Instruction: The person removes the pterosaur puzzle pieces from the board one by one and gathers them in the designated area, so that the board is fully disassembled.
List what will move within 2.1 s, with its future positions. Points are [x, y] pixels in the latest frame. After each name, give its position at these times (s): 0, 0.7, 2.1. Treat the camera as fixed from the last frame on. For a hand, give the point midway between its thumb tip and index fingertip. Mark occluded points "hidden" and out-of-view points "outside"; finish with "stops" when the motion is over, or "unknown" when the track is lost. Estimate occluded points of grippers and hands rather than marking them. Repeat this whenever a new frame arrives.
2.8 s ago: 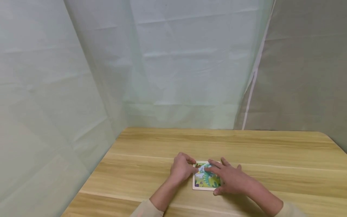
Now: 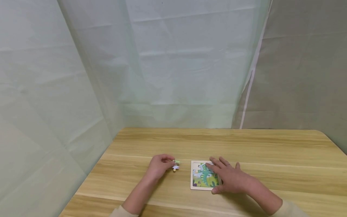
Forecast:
puzzle piece with brown branch and green leaves: [176, 165] [164, 164] hidden
left hand: [169, 163] [156, 163] [157, 159]

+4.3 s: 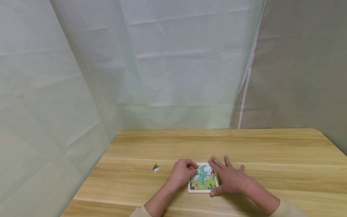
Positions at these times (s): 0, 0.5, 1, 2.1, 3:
puzzle piece with teal dinosaur head: [202, 168] [202, 168] [203, 168] [202, 167] [190, 166]
left hand: [192, 171] [193, 171] [193, 170] [193, 168] [181, 165]

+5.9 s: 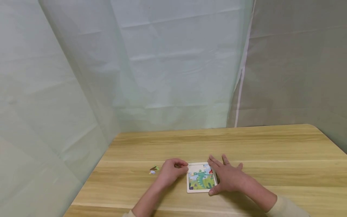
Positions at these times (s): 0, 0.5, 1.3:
left hand: [182, 169] [191, 169] [197, 171]

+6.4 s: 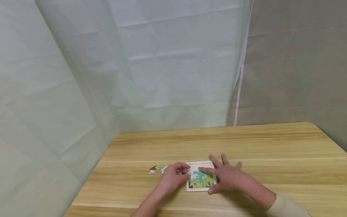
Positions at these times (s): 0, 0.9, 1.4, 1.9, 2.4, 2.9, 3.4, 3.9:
light blue puzzle piece with green patch: [194, 177] [193, 177] [193, 176] [193, 175] [188, 172] [178, 172] [168, 178] [160, 180]
left hand: [184, 173] [187, 178] [185, 176] [184, 174] [179, 171] [170, 172] [160, 175] [152, 178]

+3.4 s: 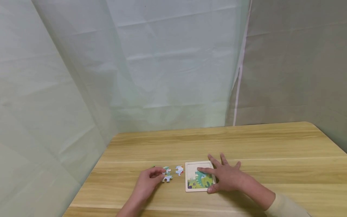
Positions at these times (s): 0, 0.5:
light blue puzzle piece with green patch: [168, 178] [159, 181]
left hand: [159, 175] [151, 178]

